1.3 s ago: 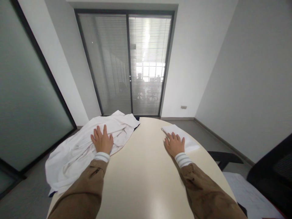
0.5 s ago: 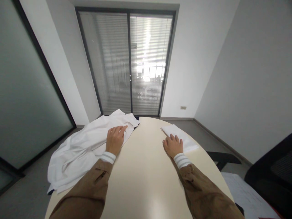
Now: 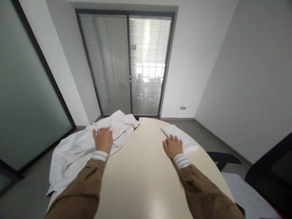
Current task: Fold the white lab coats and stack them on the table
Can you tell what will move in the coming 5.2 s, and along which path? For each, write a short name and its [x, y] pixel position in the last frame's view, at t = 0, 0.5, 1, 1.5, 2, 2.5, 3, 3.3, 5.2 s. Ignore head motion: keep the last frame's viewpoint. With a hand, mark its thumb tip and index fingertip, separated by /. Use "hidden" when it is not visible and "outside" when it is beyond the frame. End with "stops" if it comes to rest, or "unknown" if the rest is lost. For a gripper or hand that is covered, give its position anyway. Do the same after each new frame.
white lab coat: [93, 147] [99, 146] [110, 151] [116, 154] [117, 154] [126, 156] [130, 155] [134, 156] [151, 169]
left hand: [111, 132]/[110, 127] [135, 146]/[139, 144] [141, 146]/[140, 141] [153, 167]/[151, 162] [138, 171]/[138, 162] [149, 169]/[150, 170] [134, 175]/[134, 168] [147, 180]/[145, 177] outside
right hand: [165, 142]/[167, 141] [164, 142]/[165, 136] [157, 148]/[153, 146] [162, 141]/[158, 142] [164, 148]/[156, 141] [161, 144]/[161, 137] [164, 142]/[166, 131] [167, 142]/[164, 136] [183, 142]/[183, 143]

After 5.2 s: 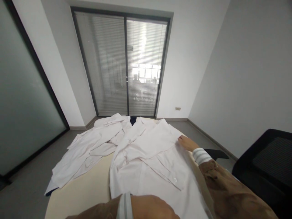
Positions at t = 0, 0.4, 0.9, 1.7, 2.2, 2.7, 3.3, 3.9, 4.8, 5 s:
left hand: outside [149, 199]/[149, 191] [125, 150]/[127, 147] [113, 140]/[117, 141] [118, 139]/[118, 141] [119, 143]/[118, 142] [111, 149]/[109, 146] [116, 141]/[114, 139] [135, 140]/[134, 141] [134, 143]/[132, 144]
right hand: [179, 139]/[178, 140] [181, 141]/[181, 139] [151, 189]/[146, 177] [154, 186]/[154, 188] [139, 192]/[146, 188] outside/[118, 195] [141, 191]/[133, 181] [145, 160]/[143, 159] [154, 157]/[150, 158] [154, 157]/[149, 154]

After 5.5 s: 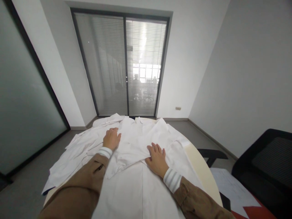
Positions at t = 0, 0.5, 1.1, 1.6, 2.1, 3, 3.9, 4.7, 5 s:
left hand: [120, 135]/[118, 130] [116, 132]/[115, 130] [131, 144]/[129, 141] [126, 147]/[124, 148] [125, 149]/[124, 145] [125, 150]/[124, 146] [112, 168]/[117, 153] [113, 140]/[110, 140] [119, 138]/[119, 137]
right hand: [149, 159]/[148, 148] [157, 156]/[158, 141] [171, 157]/[169, 154] [173, 156]/[171, 154] [156, 145]/[157, 143] [164, 150]/[165, 148] unknown

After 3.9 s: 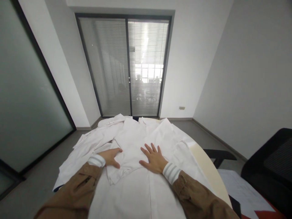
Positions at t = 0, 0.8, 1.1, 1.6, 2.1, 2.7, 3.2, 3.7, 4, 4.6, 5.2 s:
white lab coat: [147, 164] [149, 164] [151, 164] [157, 164] [159, 163] [158, 164] stops
left hand: [118, 167]/[122, 152] [118, 139]/[115, 140] [124, 138]/[124, 137] [137, 140]/[140, 142] [143, 145]/[143, 142] [142, 143]/[145, 141] [138, 147]/[140, 143] [138, 151]/[141, 145] [140, 153]/[142, 147] [143, 159]/[145, 147] [148, 161]/[145, 149]

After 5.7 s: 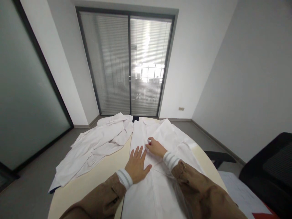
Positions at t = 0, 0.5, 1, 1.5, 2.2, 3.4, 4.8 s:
left hand: [151, 166]/[146, 151] [151, 165]/[148, 151] [152, 166]/[147, 151] [149, 170]/[155, 167] [150, 187]/[154, 186] [162, 218]/[160, 218] [155, 182]/[156, 162]
right hand: [146, 145]/[147, 141] [147, 142]/[147, 137] [145, 144]/[142, 139] [148, 145]/[149, 144] [149, 144]/[151, 148] [151, 144]/[152, 146] [181, 140]/[184, 142]

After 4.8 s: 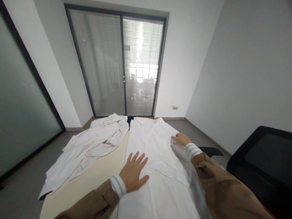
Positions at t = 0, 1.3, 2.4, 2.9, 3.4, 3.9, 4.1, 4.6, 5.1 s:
white lab coat: [156, 164] [149, 164] [151, 166] [149, 167] [147, 167] [146, 167] [146, 167] [146, 164] [145, 162]
right hand: [173, 137]/[175, 139] [151, 139]/[148, 135] [162, 172]/[154, 151] [158, 184]/[147, 163] outside/[149, 205] [150, 209]/[148, 202] [156, 205]/[144, 197] [151, 144]/[148, 140] [148, 138]/[148, 137]

